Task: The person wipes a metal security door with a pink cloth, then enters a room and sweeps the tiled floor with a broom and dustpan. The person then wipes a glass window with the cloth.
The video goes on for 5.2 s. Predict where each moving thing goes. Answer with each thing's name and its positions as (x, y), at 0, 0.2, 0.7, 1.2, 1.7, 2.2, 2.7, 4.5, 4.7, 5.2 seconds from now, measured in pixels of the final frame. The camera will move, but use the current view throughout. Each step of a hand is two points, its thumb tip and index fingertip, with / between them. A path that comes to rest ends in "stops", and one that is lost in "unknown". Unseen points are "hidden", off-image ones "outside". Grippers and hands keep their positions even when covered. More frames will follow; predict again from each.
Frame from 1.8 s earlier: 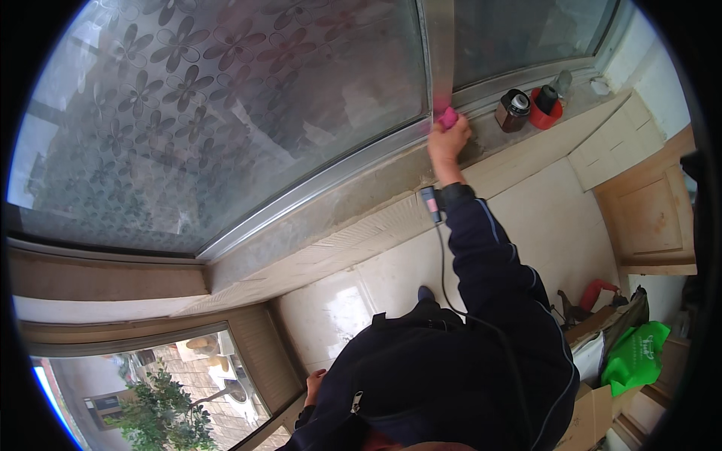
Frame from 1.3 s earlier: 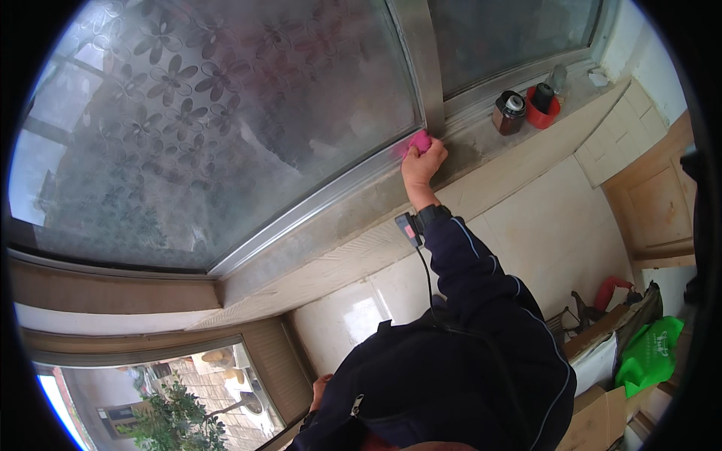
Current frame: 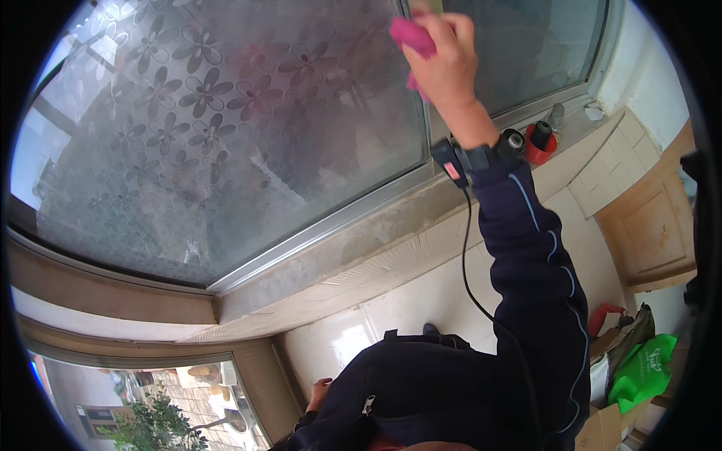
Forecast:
pink cloth: (413, 43) (431, 150) (337, 223) (372, 200) (254, 280) (250, 314) (233, 307) (81, 247) (36, 224) hidden
left hand: (334, 382)/(331, 379) (337, 388)/(334, 385) (335, 394)/(331, 391) (318, 396)/(316, 393) (282, 390)/(282, 387) (244, 343)/(245, 320) (231, 309)/(233, 303) (83, 254)/(83, 255) (35, 230)/(36, 230) unknown
right hand: (412, 44)/(421, 30) (424, 145)/(432, 136) (346, 224)/(343, 212) (367, 205)/(377, 195) (252, 276)/(255, 266) (253, 303)/(247, 300) (293, 324)/(289, 307) (361, 303)/(362, 296) (359, 305)/(359, 299) (366, 300)/(368, 294)

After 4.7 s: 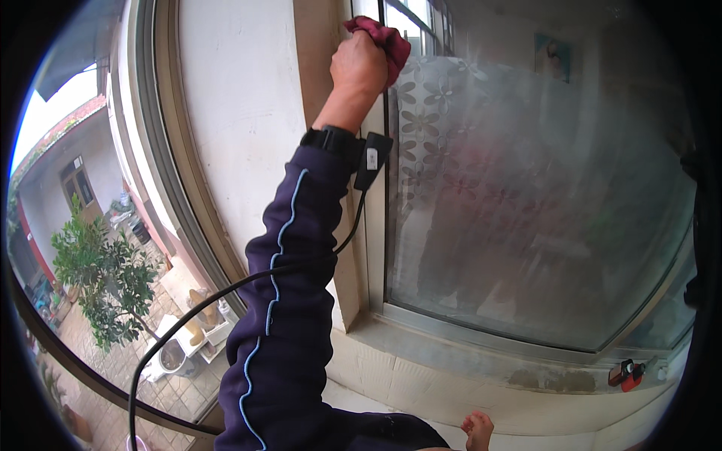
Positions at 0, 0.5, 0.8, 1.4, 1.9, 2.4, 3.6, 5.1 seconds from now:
pink cloth: (382, 45) outside (364, 17) outside outside outside outside (378, 162)
left hand: (377, 44)/(367, 45) outside (377, 32)/(365, 20) outside outside outside outside (380, 176)/(376, 157)
right hand: (473, 416)/(473, 412) (470, 416)/(471, 413) (471, 411)/(468, 412) (469, 381)/(466, 384) (463, 372)/(460, 376) (463, 379)/(461, 383) (460, 391)/(458, 393) (463, 407)/(462, 407)

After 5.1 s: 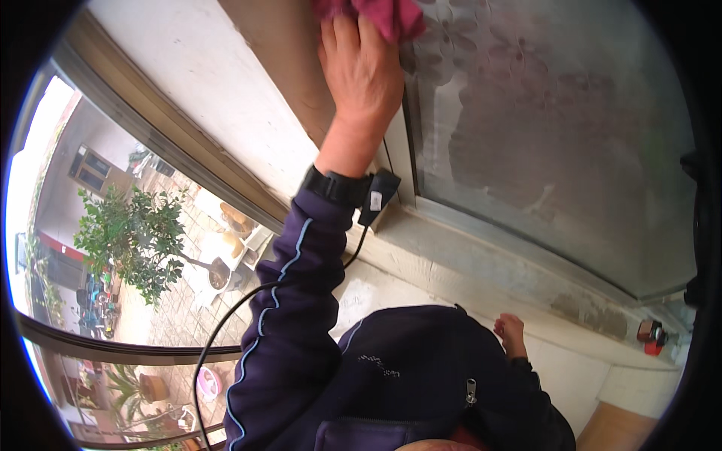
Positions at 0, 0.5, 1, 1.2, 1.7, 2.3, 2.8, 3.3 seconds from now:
pink cloth: (376, 16) (408, 193) (401, 100) outside (412, 140) (438, 258) (419, 285) (406, 183)
left hand: (384, 35)/(371, 9) (411, 204)/(409, 186) (423, 112)/(395, 99) outside (424, 150)/(415, 132) (432, 235)/(450, 240) (408, 279)/(433, 281) (307, 292)/(316, 289)
right hand: (501, 316)/(501, 315) (498, 338)/(498, 335) (494, 343)/(494, 339) (492, 346)/(492, 342) (482, 361)/(484, 356) (472, 353)/(481, 343) (420, 288)/(428, 272) (406, 198)/(398, 185)

